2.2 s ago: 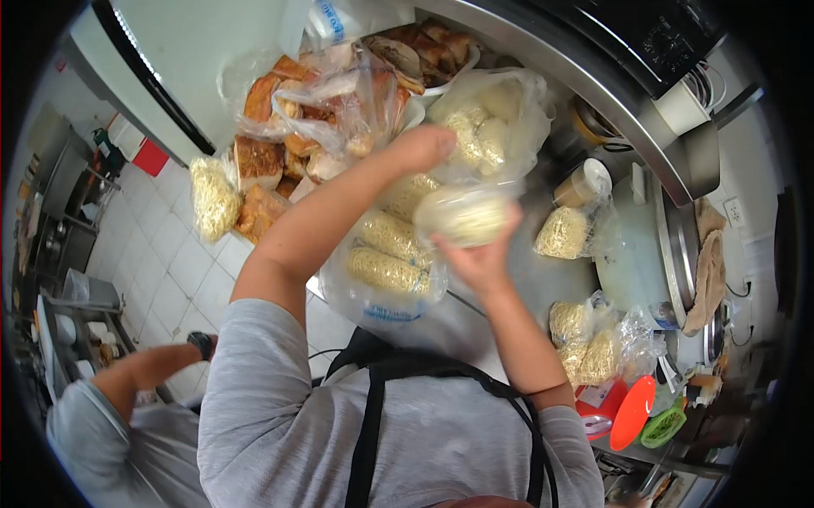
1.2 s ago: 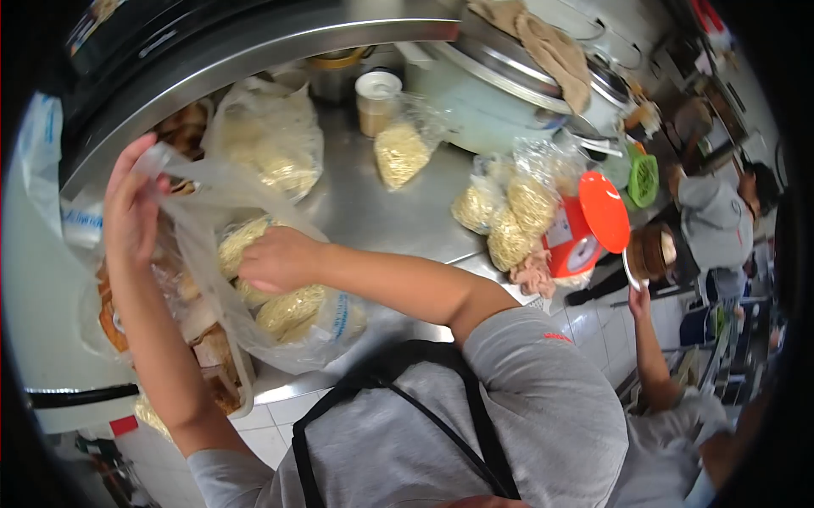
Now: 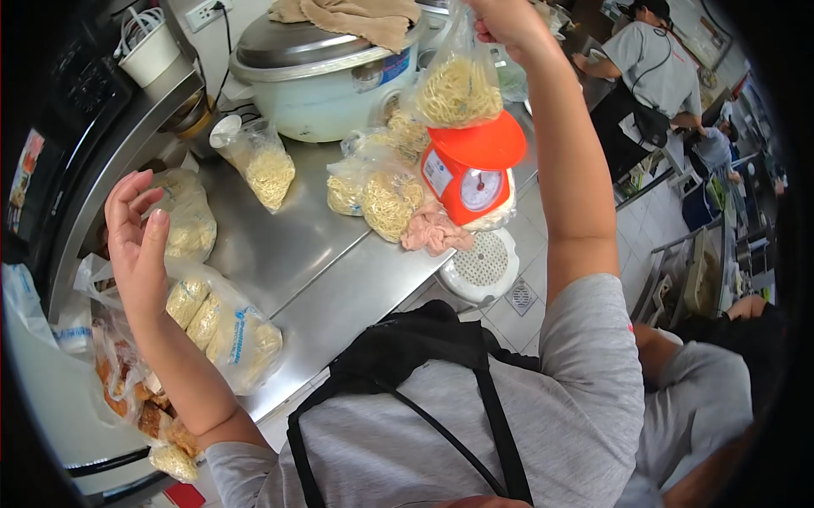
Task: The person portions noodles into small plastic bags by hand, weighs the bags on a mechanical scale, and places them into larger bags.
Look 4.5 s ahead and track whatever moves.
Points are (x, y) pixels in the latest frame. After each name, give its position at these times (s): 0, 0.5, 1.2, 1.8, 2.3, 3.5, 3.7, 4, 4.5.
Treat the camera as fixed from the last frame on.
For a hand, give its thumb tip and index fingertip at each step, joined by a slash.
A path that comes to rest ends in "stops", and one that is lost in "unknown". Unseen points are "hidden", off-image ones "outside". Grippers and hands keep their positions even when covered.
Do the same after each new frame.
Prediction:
small clear bag of noodles: (458, 89) (475, 118) (472, 118) (471, 115) (318, 266) (311, 275) (316, 277) (307, 272) (302, 265)
small handful of noodle strands: hidden hidden hidden hidden hidden hidden hidden (267, 256) (191, 48)
left hand: (160, 211)/(144, 171) (198, 202)/(185, 168) (202, 214)/(189, 179) (207, 227)/(195, 190) (286, 225)/(299, 242) (259, 260)/(256, 265) (268, 264)/(264, 268) (258, 260)/(254, 264) (236, 214)/(228, 211)
right hand: outside/(468, 8) (451, 49)/(458, 49) (439, 50)/(452, 47) (427, 32)/(437, 36) (343, 256)/(343, 247) (290, 258)/(286, 252) (295, 267)/(295, 262) (264, 244)/(258, 241) (186, 2)/(180, 9)

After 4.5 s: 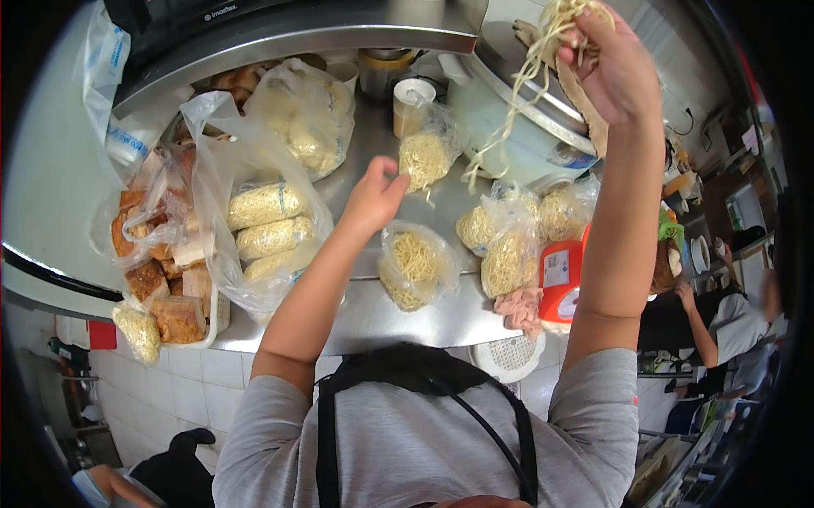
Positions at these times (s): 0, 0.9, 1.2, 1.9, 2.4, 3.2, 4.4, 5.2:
small clear bag of noodles: (415, 264) (415, 264) (415, 264) (415, 270) (420, 244) (365, 282) (402, 275) (412, 272)
left hand: (406, 182)/(395, 171) (417, 136)/(416, 135) (417, 140)/(416, 131) (409, 309)/(408, 296) (354, 215)/(348, 214) (353, 243)/(355, 249) (397, 289)/(398, 275) (403, 257)/(390, 266)
right hand: (579, 11)/(569, 9) (435, 103)/(434, 102) (438, 204)/(429, 194) (417, 262)/(411, 260) (514, 232)/(511, 230) (392, 288)/(383, 247) (416, 302)/(410, 288) (413, 243)/(419, 256)

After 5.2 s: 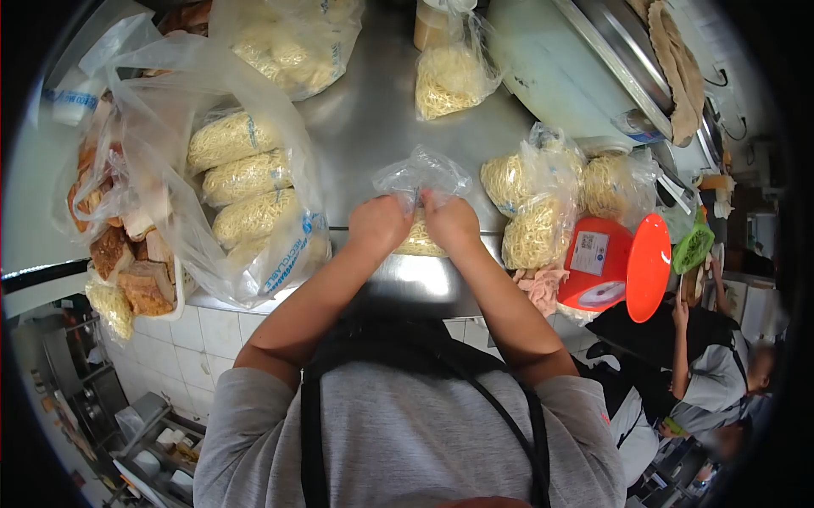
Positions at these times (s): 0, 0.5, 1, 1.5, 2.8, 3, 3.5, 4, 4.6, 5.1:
large translucent carrier bag with blue print: (242, 175) (242, 175) (242, 175) (242, 175) (231, 230) (213, 226) (207, 217) (227, 224) stops
small clear bag of noodles: (420, 226) (417, 238) (421, 239) (417, 240) (239, 195) (222, 198) stops
small clear bag of loose noodles: (452, 79) (452, 79) (452, 79) (452, 79) (452, 79) (452, 79) (452, 79) (441, 139) (468, 107) (462, 107)
small clear bag of noodles: (538, 231) (538, 231) (538, 231) (538, 231) (538, 231) (538, 231) (538, 231) (538, 231) (538, 231) (552, 268)
left hand: (410, 208)/(392, 215) (413, 265)/(385, 239) (388, 231)/(382, 232) (383, 234)/(387, 214) (263, 325)/(265, 315) (252, 338)/(254, 330) (237, 323)/(239, 302) (302, 303)/(294, 255) (355, 302)/(360, 258) (417, 302)/(434, 257)
right hand: (426, 192)/(431, 207) (426, 215)/(431, 227) (447, 226)/(447, 243) (451, 227)/(458, 209) (237, 194)/(217, 185) (221, 193)/(199, 175) (299, 112)/(319, 60) (465, 73)/(464, 72) (509, 64)/(512, 71) (556, 229)/(555, 224)

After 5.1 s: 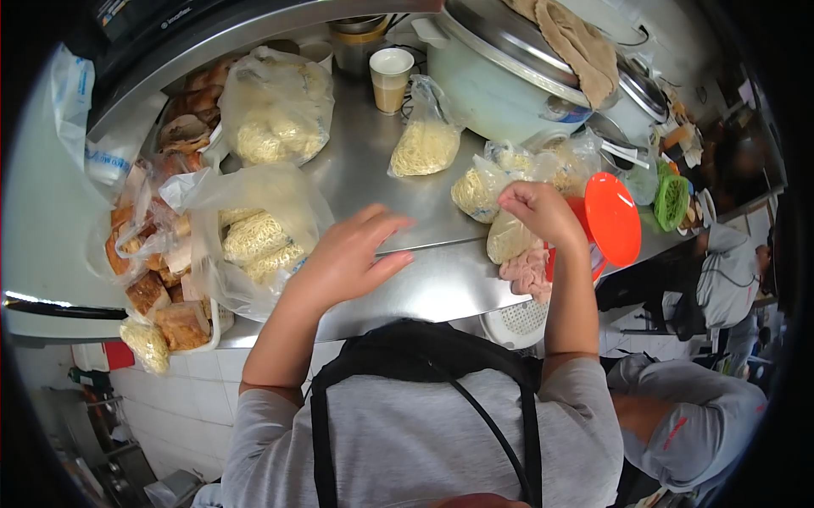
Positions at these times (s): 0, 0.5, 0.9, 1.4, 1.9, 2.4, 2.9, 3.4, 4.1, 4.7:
small clear bag of noodles: (513, 232) (520, 239) (510, 221) (646, 198) (644, 220) (631, 209) (635, 213) (537, 226) (447, 260) (445, 257)
handful of noodle strands: hidden hidden hidden hidden hidden hidden hidden hidden (491, 218) (565, 55)
left hand: (403, 259)/(406, 225) (495, 253)/(513, 227) (514, 161)/(504, 155) (674, 118)/(656, 104) (656, 158)/(660, 138) (657, 169)/(679, 158) (660, 161)/(671, 159) (670, 151)/(680, 151) (419, 239)/(424, 233) (489, 224)/(495, 218)
right hand: (504, 201)/(504, 200) (517, 202)/(523, 201) (576, 212)/(583, 213) (703, 200)/(705, 203) (684, 224)/(687, 201) (675, 164)/(668, 158) (680, 181)/(671, 173) (580, 231)/(569, 194) (517, 180)/(505, 171) outside

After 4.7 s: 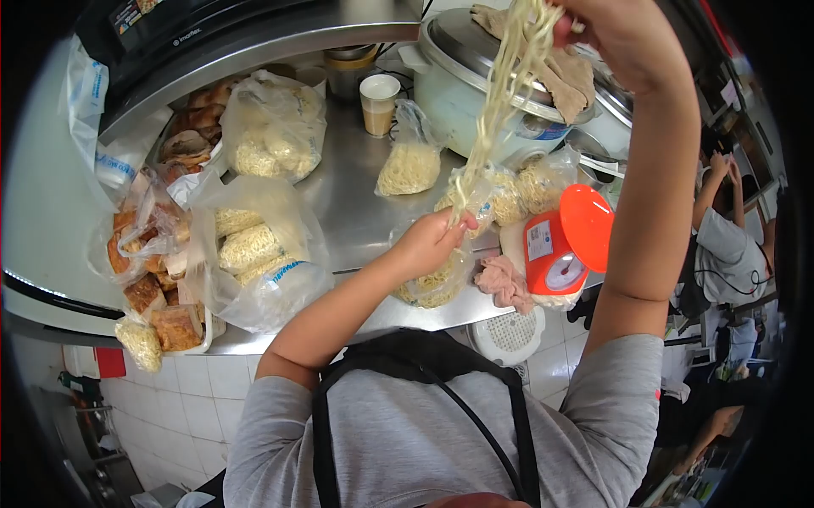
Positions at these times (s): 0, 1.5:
left hand: (462, 231)/(468, 227) (398, 136)/(384, 129)
right hand: outside (437, 156)/(427, 142)

